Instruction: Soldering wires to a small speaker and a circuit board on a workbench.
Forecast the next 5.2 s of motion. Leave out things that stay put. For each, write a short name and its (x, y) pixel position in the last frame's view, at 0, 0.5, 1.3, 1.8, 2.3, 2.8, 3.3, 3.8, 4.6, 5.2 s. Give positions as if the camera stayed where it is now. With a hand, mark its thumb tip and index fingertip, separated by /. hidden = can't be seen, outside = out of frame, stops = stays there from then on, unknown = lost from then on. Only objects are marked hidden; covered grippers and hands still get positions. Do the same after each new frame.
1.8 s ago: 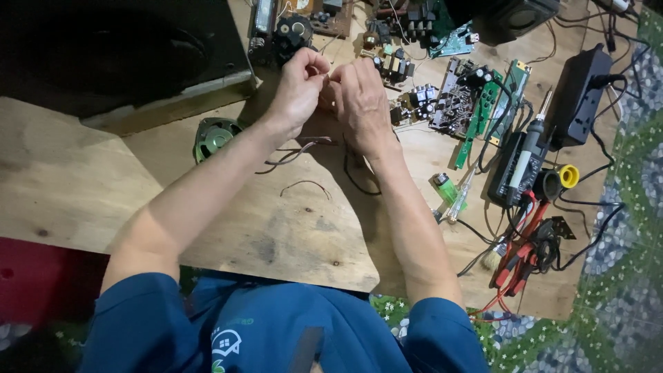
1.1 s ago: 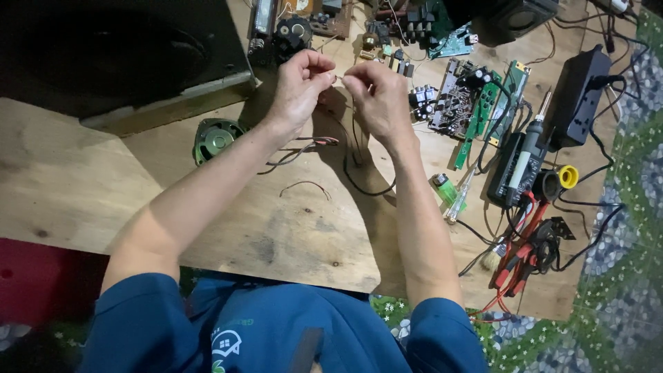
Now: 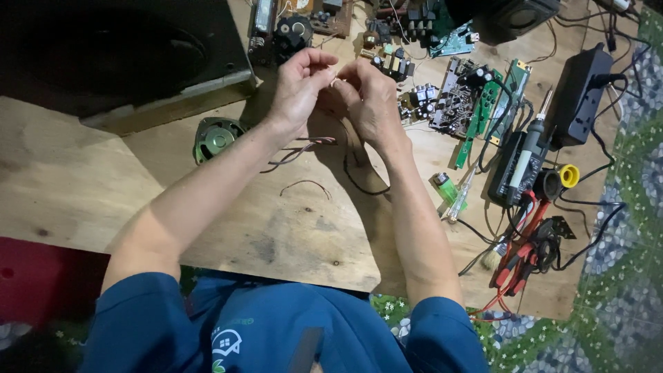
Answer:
short thin brown wire: (321, 46) (321, 46) (322, 47) (322, 47) (323, 49) (332, 59) stops
left hand: (334, 70)/(336, 61) (333, 73)/(336, 65) (338, 76)/(340, 64) (339, 75)/(341, 65) (340, 71)/(331, 67) (338, 67)/(341, 79) (339, 70)/(336, 83) stops
right hand: (336, 84)/(339, 80) (335, 85)/(344, 89) (345, 88)/(348, 89) (348, 86)/(352, 89) (349, 84)/(355, 89) (356, 82)/(359, 87) (353, 86)/(357, 90) (348, 80)/(348, 80) (347, 80)/(345, 82) (350, 76)/(350, 82)

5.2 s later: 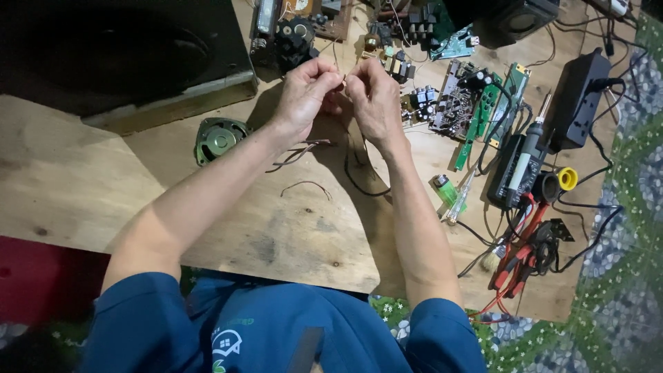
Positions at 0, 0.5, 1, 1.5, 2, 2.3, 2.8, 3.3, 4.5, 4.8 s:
left hand: (342, 75)/(336, 83) (342, 75)/(336, 84) (339, 75)/(337, 80) (341, 79)/(337, 81) (339, 75)/(339, 73) (340, 75)/(342, 71) (342, 78)/(340, 90) (348, 75)/(352, 70) (342, 76)/(344, 74) (343, 77)/(341, 77)

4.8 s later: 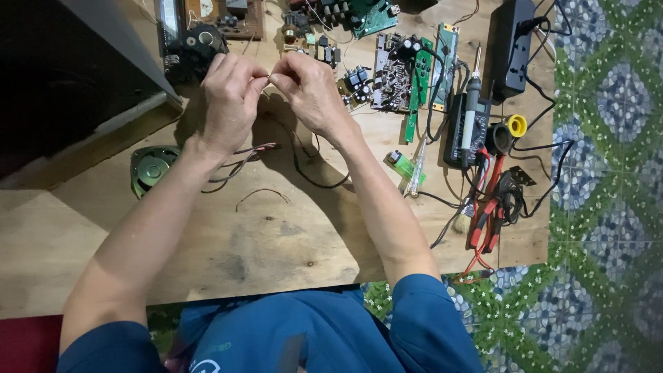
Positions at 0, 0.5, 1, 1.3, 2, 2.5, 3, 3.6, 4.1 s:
short thin brown wire: (246, 50) (244, 50) (244, 49) (238, 52) (232, 50) stops
left hand: (263, 75)/(260, 75) (264, 77)/(261, 77) (263, 77)/(262, 79) (259, 79)/(254, 83) stops

